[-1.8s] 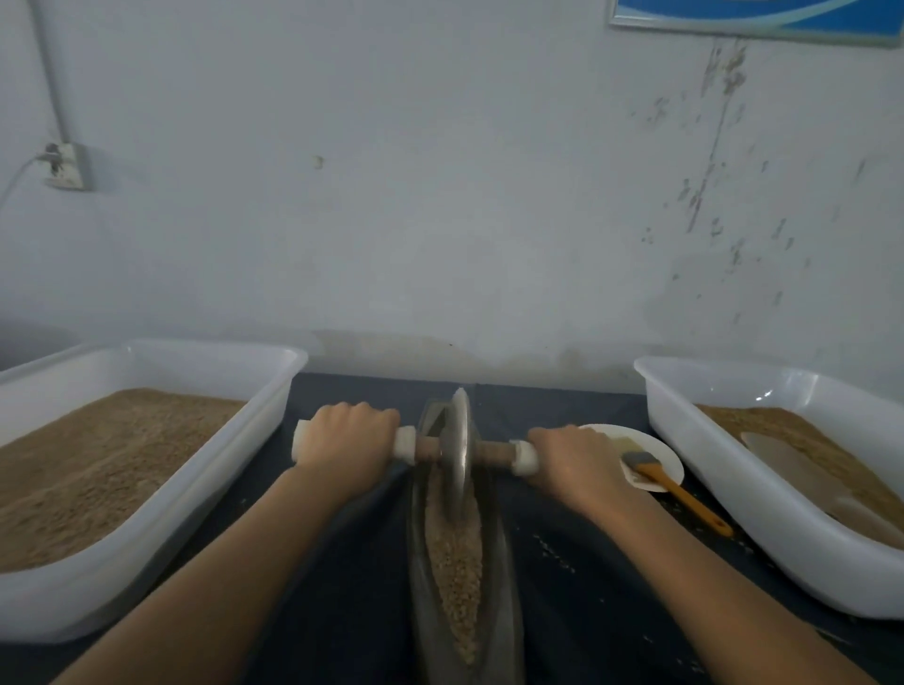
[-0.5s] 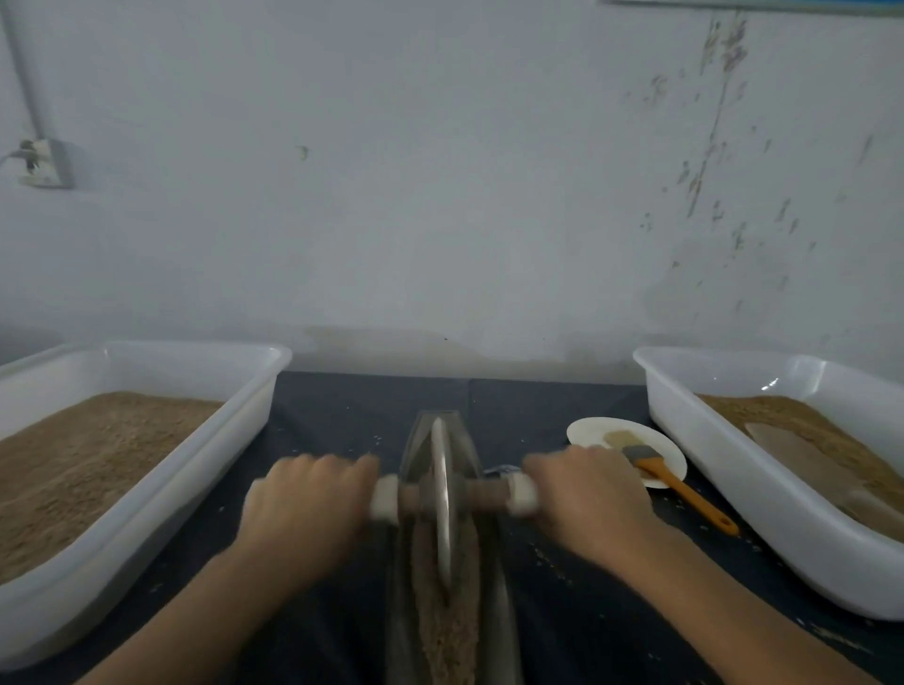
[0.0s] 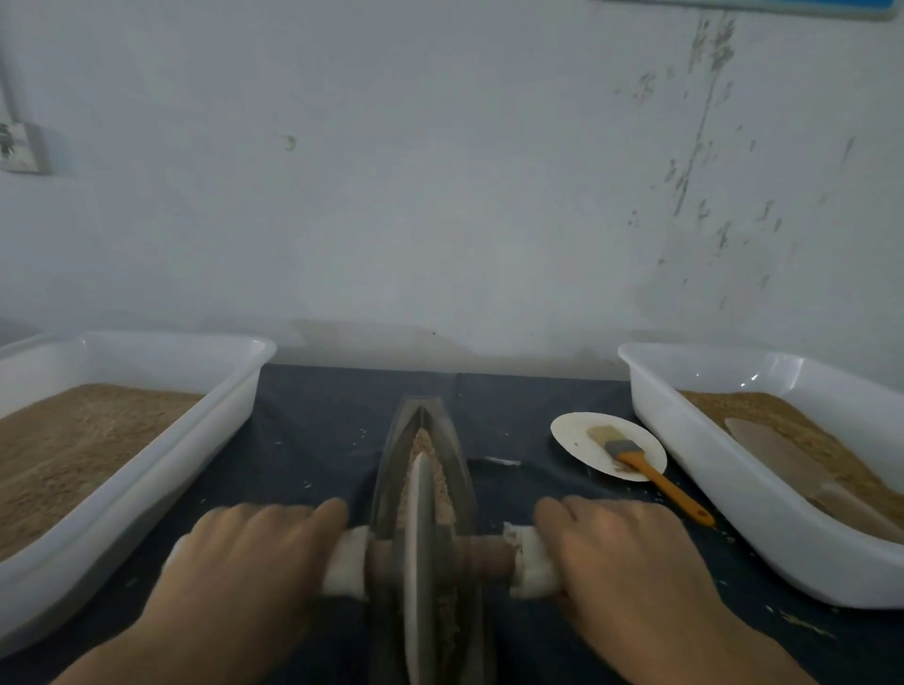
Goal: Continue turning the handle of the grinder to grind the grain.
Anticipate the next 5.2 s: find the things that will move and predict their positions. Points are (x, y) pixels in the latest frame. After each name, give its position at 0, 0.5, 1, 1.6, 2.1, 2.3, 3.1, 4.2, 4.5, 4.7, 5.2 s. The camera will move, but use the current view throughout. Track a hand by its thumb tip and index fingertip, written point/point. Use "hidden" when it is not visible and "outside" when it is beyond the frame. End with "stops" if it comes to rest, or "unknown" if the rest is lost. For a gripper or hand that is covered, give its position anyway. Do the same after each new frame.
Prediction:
metal grinding wheel with wooden handles: (420, 562) (422, 440) (430, 520) (441, 577) (431, 442) (435, 544) (433, 548) (430, 465) (439, 478) (432, 569) (427, 433)
left hand: (351, 578)/(350, 534) (372, 440)/(360, 433) (346, 530)/(338, 505) (276, 666)/(306, 584) (364, 432)/(364, 425) (351, 541)/(356, 507) (362, 549)/(374, 499) (353, 456)/(352, 446) (365, 466)/(365, 451) (275, 672)/(307, 577) (364, 433)/(357, 421)
right hand: (531, 577)/(530, 536) (490, 452)/(499, 438) (508, 534)/(527, 509) (547, 615)/(571, 573) (487, 459)/(500, 450) (520, 569)/(536, 539) (515, 580)/(538, 548) (484, 484)/(503, 471) (495, 498)/(511, 481) (561, 651)/(562, 573) (481, 446)/(496, 432)

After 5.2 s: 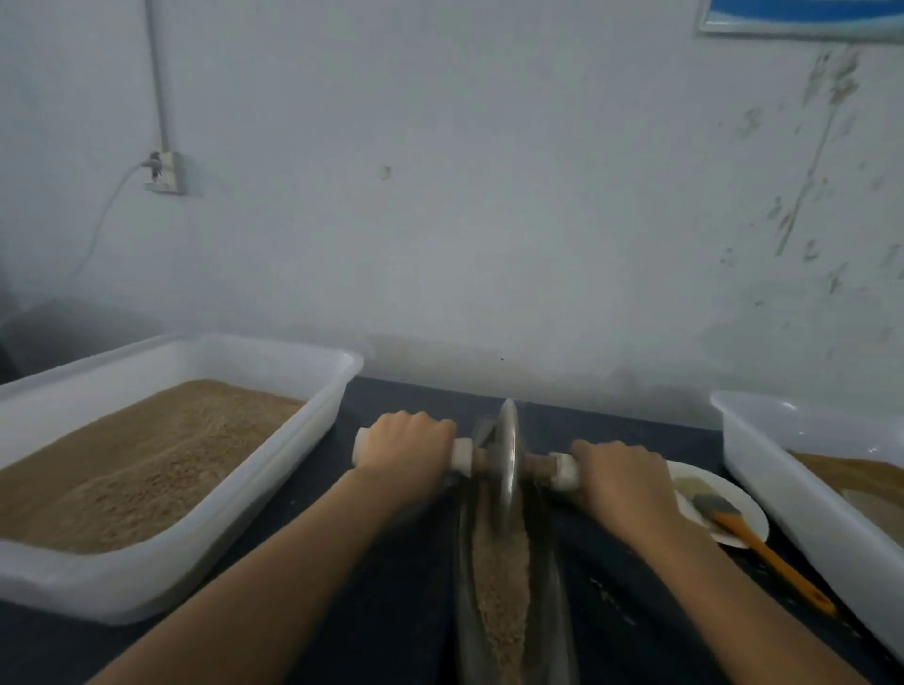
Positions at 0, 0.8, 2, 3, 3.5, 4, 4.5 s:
metal grinding wheel with wooden handles: (507, 463) (507, 479) (517, 594) (511, 479) (535, 611) (520, 493) (504, 502)
left hand: (446, 455)/(439, 442) (444, 462)/(441, 452) (419, 605)/(420, 569) (447, 475)/(441, 460) (372, 627)/(406, 587) (452, 472)/(458, 464) (423, 490)/(428, 479)
right hand: (561, 484)/(578, 471) (560, 501)/(577, 490) (595, 618)/(613, 585) (562, 506)/(581, 487) (636, 682)/(668, 636) (568, 523)/(589, 514) (577, 527)/(598, 509)

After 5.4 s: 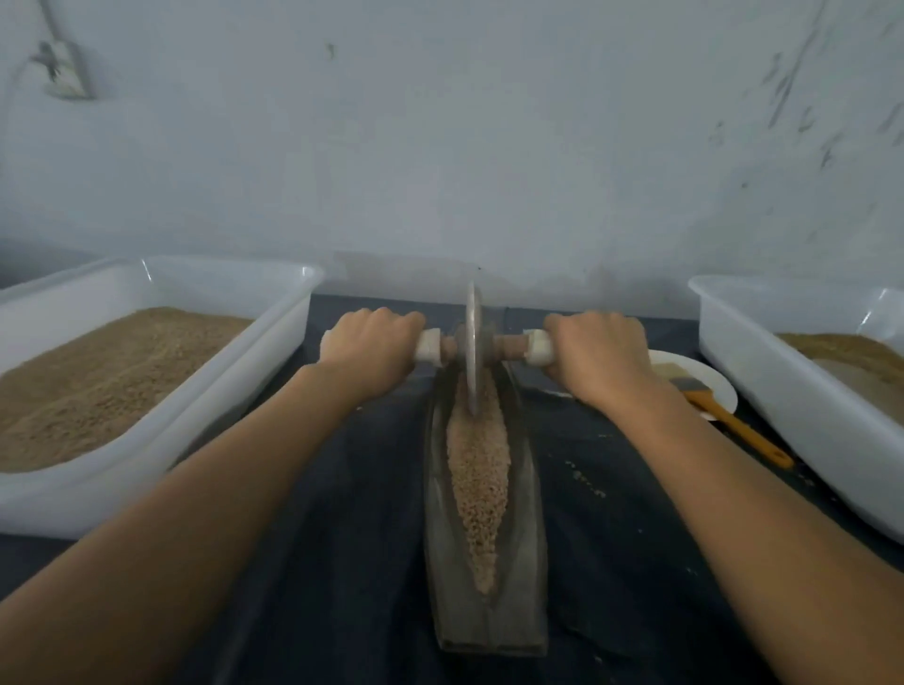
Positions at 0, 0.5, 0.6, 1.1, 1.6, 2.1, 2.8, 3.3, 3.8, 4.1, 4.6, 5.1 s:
metal grinding wheel with wooden handles: (473, 347) (497, 467) (485, 420) (485, 448) (487, 356) (488, 436) (491, 454) (487, 414) (484, 369) (485, 446) (492, 413) (487, 382)
left hand: (407, 350)/(405, 337) (353, 480)/(372, 450) (392, 418)/(392, 400) (391, 456)/(401, 422) (413, 348)/(412, 334) (388, 438)/(389, 417) (370, 460)/(372, 435) (395, 407)/(395, 390) (407, 370)/(403, 357) (387, 450)/(386, 423) (402, 407)/(403, 377) (404, 374)/(407, 356)
right hand: (544, 362)/(556, 347) (603, 526)/(634, 488) (569, 452)/(588, 429) (591, 478)/(599, 447) (548, 376)/(560, 362) (583, 459)/(598, 432) (600, 487)/(632, 469) (571, 438)/(591, 425) (561, 385)/(571, 373) (582, 469)/(604, 444) (578, 446)/(596, 428) (555, 404)/(575, 390)

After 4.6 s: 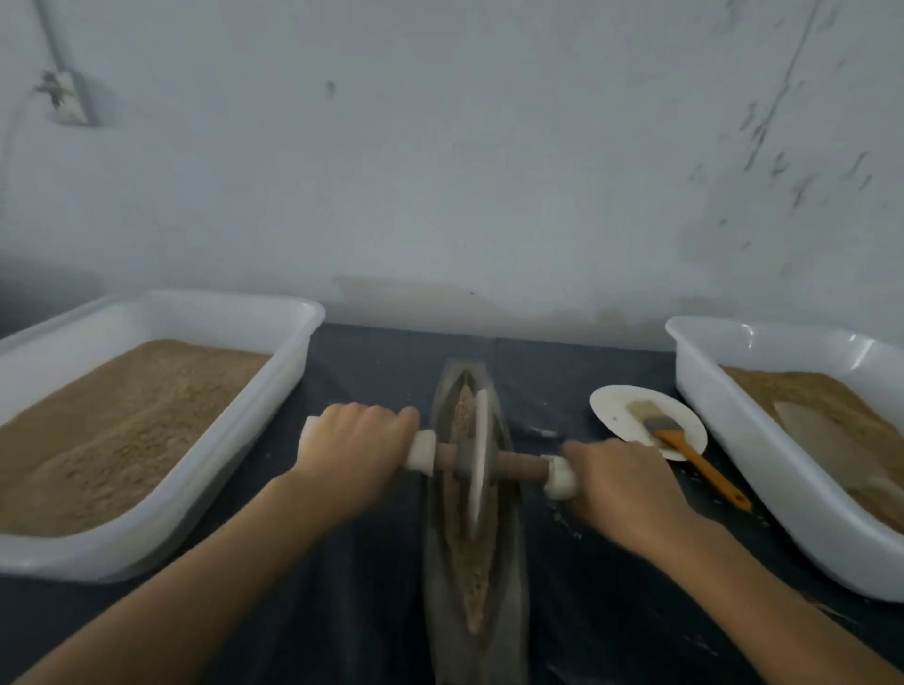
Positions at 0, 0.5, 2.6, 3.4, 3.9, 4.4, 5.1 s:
metal grinding wheel with wooden handles: (480, 462) (476, 429) (483, 517) (474, 482) (478, 534) (471, 419) (486, 415)
left hand: (397, 454)/(399, 431) (399, 421)/(402, 405) (389, 564)/(385, 521) (411, 481)/(410, 455) (373, 572)/(391, 515) (406, 415)/(401, 404) (412, 395)/(417, 389)
right hand: (558, 492)/(574, 477) (539, 449)/(557, 436) (535, 480)/(544, 468) (548, 495)/(559, 473) (594, 609)/(600, 544) (540, 430)/(553, 420) (529, 434)/(555, 428)

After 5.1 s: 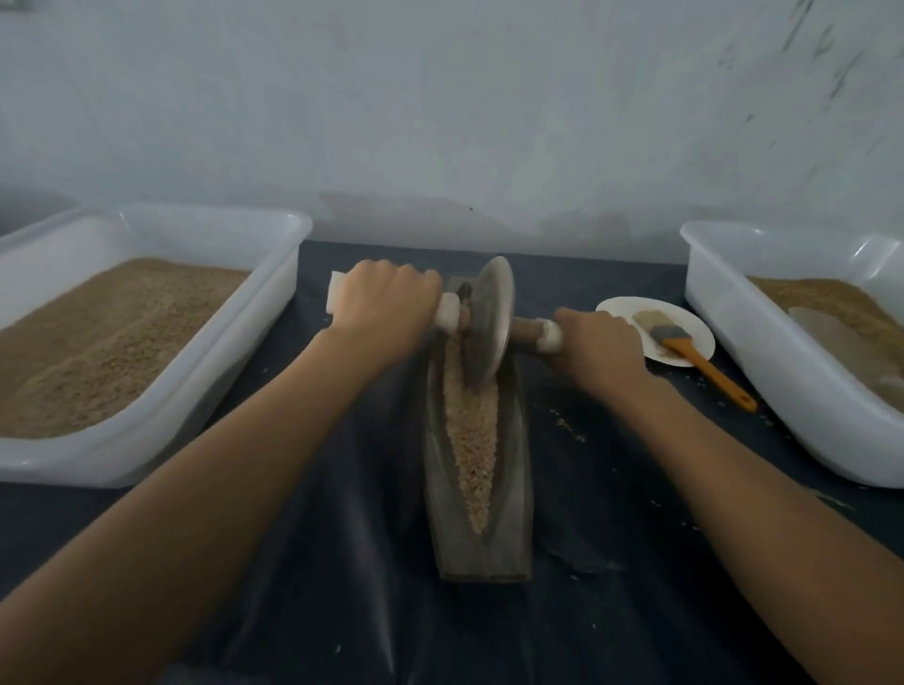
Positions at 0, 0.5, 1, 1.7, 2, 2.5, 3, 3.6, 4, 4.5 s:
metal grinding wheel with wooden handles: (489, 323) (476, 388) (485, 437) (469, 405) (469, 377) (469, 433) (457, 333) (466, 323) (479, 448) (481, 341)
left hand: (411, 304)/(415, 296) (371, 402)/(377, 380) (351, 468)/(371, 425) (377, 436)/(379, 396) (388, 395)/(387, 367) (346, 468)/(354, 431) (392, 341)/(381, 329) (391, 321)/(383, 312) (342, 477)/(349, 444) (395, 336)/(397, 314)
right hand: (533, 342)/(560, 336) (570, 427)/(590, 399) (624, 475)/(621, 428) (562, 440)/(572, 402) (538, 387)/(558, 376) (594, 454)/(590, 424) (540, 333)/(538, 314) (533, 337)/(543, 319) (599, 501)/(592, 448) (538, 358)/(550, 349)

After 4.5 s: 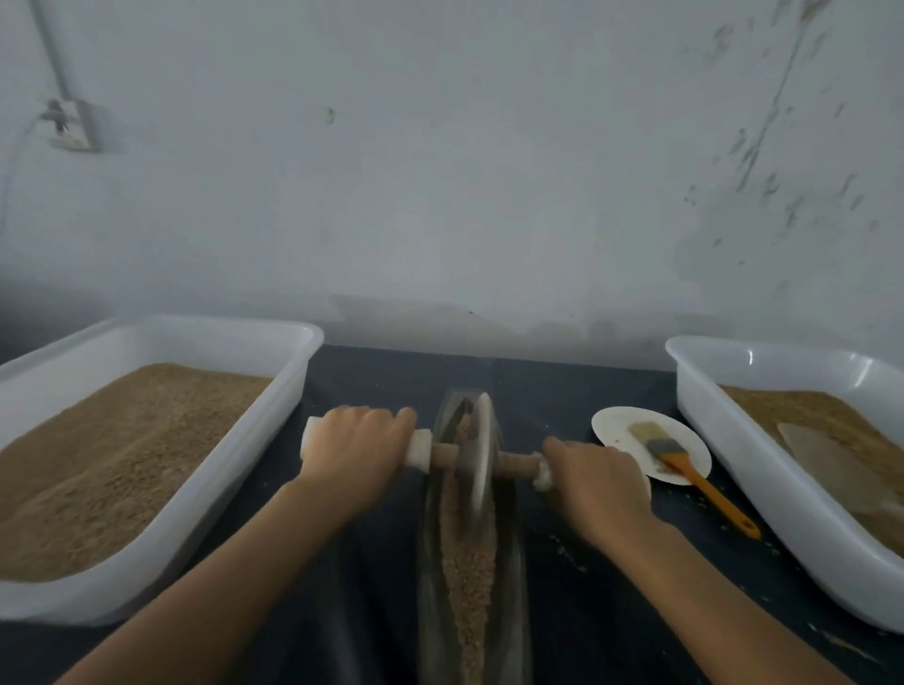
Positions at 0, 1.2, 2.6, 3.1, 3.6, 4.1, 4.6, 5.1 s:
metal grinding wheel with wooden handles: (480, 460) (472, 482) (474, 496) (484, 587) (473, 453) (475, 471) (489, 605) (480, 463)
left hand: (396, 453)/(399, 433) (417, 483)/(417, 453) (405, 512)/(409, 473) (336, 600)/(353, 575) (388, 454)/(387, 438) (377, 485)/(382, 462) (332, 584)/(343, 588) (387, 463)/(390, 443)
right hand: (537, 479)/(547, 470) (533, 494)/(537, 477) (539, 510)/(543, 484) (611, 651)/(602, 596) (540, 474)/(554, 456) (551, 486)/(559, 467) (635, 650)/(621, 605) (549, 487)/(565, 469)

